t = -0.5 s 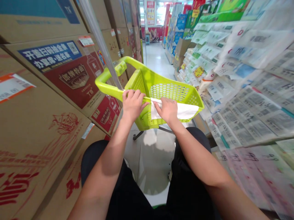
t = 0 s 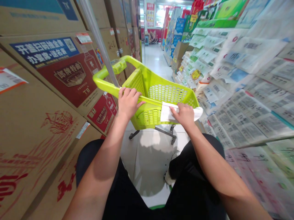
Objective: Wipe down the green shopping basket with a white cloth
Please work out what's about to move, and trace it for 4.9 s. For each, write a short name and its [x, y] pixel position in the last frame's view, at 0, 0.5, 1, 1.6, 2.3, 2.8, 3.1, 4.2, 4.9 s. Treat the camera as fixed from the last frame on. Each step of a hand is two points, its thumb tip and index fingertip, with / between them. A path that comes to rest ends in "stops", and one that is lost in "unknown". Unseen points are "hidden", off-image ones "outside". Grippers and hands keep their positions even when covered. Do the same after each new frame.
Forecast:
white cloth: [179, 113] [167, 111] [180, 114] [171, 111] [175, 112] [172, 113] [173, 112] [178, 114] [168, 111]
left hand: [145, 101]/[141, 96] [146, 104]/[148, 99] [145, 102]/[142, 97] [149, 104]/[148, 99] [151, 104]/[147, 99] [149, 104]/[145, 98] [151, 104]/[148, 99] [146, 101]/[146, 99] [150, 102]/[149, 100]
right hand: [171, 108]/[176, 108] [153, 106]/[158, 105] [172, 107]/[175, 110] [153, 106]/[162, 105] [163, 112]/[170, 101] [161, 110]/[167, 98] [161, 106]/[160, 101] [174, 105]/[176, 109] [159, 101]/[163, 106]

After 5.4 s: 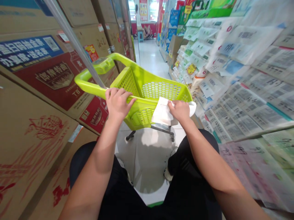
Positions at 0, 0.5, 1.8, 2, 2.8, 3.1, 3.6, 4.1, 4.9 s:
white cloth: [172, 111] [160, 110] [169, 112] [171, 111] [163, 111] [174, 110] [165, 110] [170, 110] [162, 109]
left hand: [135, 98]/[132, 97] [138, 100]/[137, 98] [137, 99]/[135, 97] [135, 98]/[134, 96] [136, 100]/[135, 97] [136, 100]/[135, 96] [140, 103]/[136, 98] [137, 101]/[134, 97] [136, 100]/[134, 97]
right hand: [169, 102]/[171, 104] [149, 102]/[153, 102] [159, 102]/[162, 105] [165, 103]/[170, 105] [156, 103]/[160, 105] [169, 103]/[172, 105] [148, 102]/[153, 102] [163, 104]/[166, 105] [153, 104]/[159, 104]

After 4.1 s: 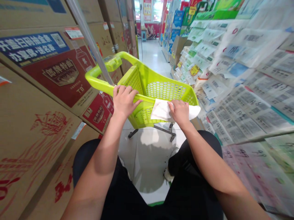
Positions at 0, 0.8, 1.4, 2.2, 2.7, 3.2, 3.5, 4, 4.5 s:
white cloth: [173, 111] [165, 109] [165, 108] [176, 112] [164, 110] [175, 111] [178, 112] [161, 109] [170, 110]
left hand: [141, 100]/[138, 96] [140, 99]/[138, 96] [147, 101]/[147, 97] [141, 100]/[139, 95] [142, 102]/[139, 97] [140, 100]/[137, 96] [139, 99]/[137, 94] [139, 100]/[138, 95] [138, 100]/[135, 95]
right hand: [167, 104]/[169, 105] [157, 103]/[162, 104] [157, 101]/[162, 102] [169, 105]/[174, 105] [153, 103]/[160, 105] [168, 104]/[174, 104] [171, 105]/[178, 105] [153, 101]/[159, 103] [163, 103]/[170, 104]

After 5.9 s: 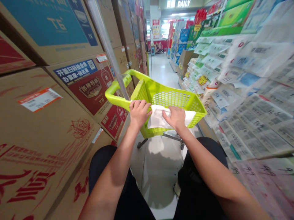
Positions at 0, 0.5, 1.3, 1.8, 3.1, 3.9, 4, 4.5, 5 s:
white cloth: [169, 118] [171, 118] [165, 118] [177, 119] [165, 117] [165, 117] [165, 117] [177, 119] [163, 118]
right hand: [164, 111]/[169, 111] [168, 112]/[174, 112] [162, 112]/[168, 113] [171, 113]/[177, 114] [160, 111]/[163, 112] [163, 111]/[168, 113] [161, 111]/[165, 112] [174, 114]/[179, 114] [161, 112]/[167, 113]

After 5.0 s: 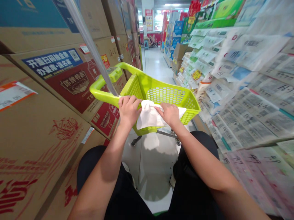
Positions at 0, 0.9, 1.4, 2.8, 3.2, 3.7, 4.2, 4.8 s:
white cloth: [158, 114] [158, 113] [166, 114] [165, 114] [174, 114] [162, 114] [177, 115] [164, 115]
left hand: [141, 106]/[142, 102] [142, 104]/[143, 102] [144, 105]/[144, 101] [144, 105]/[144, 101] [146, 105]/[145, 101] [144, 106]/[146, 102] [147, 106]/[146, 102] [143, 107]/[142, 104]
right hand: [155, 108]/[162, 109] [155, 107]/[161, 109] [163, 107]/[169, 109] [162, 108]/[168, 109] [170, 108]/[176, 109] [160, 108]/[165, 109] [173, 109]/[178, 110] [161, 109]/[167, 110]

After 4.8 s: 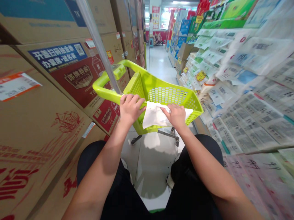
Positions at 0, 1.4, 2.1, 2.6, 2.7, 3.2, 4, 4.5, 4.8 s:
white cloth: [164, 115] [175, 115] [174, 114] [161, 113] [160, 114] [178, 114] [180, 115] [161, 113] [173, 114]
left hand: [144, 106]/[143, 102] [145, 104]/[144, 101] [142, 101]/[140, 97] [145, 106]/[147, 101] [145, 105]/[146, 101] [144, 102]/[141, 98] [144, 102]/[141, 99] [147, 105]/[150, 103] [145, 103]/[144, 100]
right hand: [162, 109]/[168, 110] [170, 110]/[176, 111] [173, 108]/[178, 110] [156, 107]/[162, 108] [160, 107]/[164, 108] [177, 106]/[180, 109] [183, 107]/[184, 111] [157, 106]/[161, 108] [174, 107]/[177, 109]

